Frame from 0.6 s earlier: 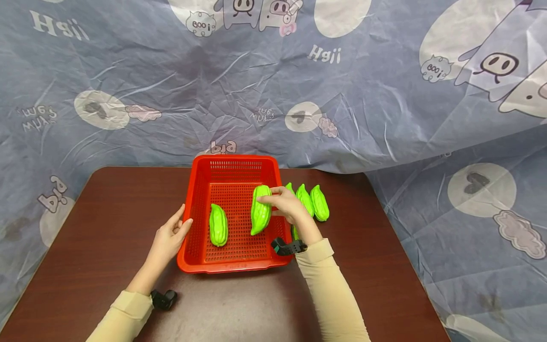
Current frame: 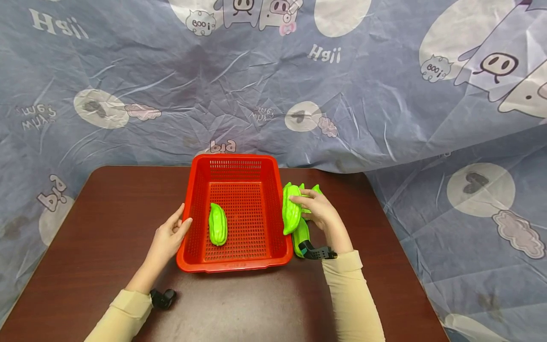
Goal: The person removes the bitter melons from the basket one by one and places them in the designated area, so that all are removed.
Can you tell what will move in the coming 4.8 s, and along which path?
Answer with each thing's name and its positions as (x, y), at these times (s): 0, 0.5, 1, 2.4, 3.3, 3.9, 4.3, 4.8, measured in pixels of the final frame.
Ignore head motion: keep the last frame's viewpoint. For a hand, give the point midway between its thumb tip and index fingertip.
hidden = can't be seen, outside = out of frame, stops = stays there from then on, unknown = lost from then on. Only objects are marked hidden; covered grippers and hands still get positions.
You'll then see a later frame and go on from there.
green bitter melon: (291, 209) (311, 218) (321, 230) (316, 240) stops
right hand: (300, 194) (319, 203) (327, 215) (322, 228) (330, 219) (295, 194) (264, 195) (239, 201)

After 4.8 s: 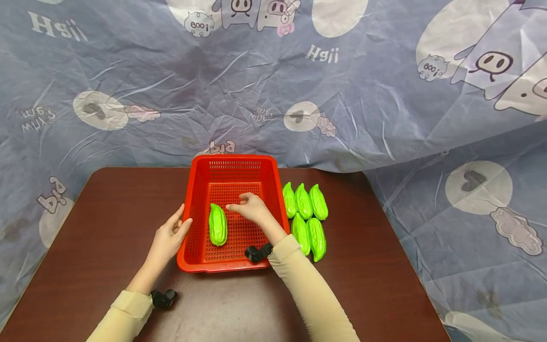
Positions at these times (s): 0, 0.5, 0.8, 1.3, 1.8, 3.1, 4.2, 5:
green bitter melon: (218, 225) (218, 225) (218, 225) (218, 226) (210, 229) (208, 224) (241, 199) (307, 203)
right hand: (239, 201) (231, 210) (231, 213) (224, 223) (222, 226) (215, 221) (249, 194) (319, 199)

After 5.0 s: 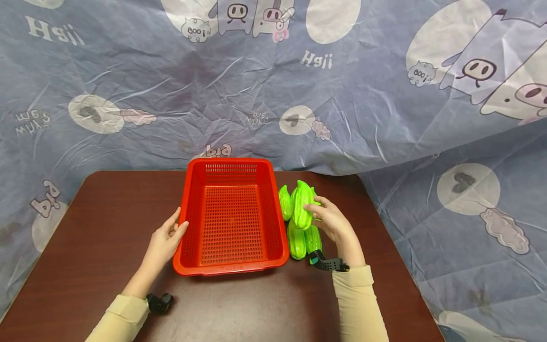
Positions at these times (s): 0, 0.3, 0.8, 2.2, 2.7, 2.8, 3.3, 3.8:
green bitter melon: (303, 205) (321, 214) (330, 228) (328, 243) stops
right hand: (314, 201) (330, 208) (340, 223) (336, 240) (337, 240) stops

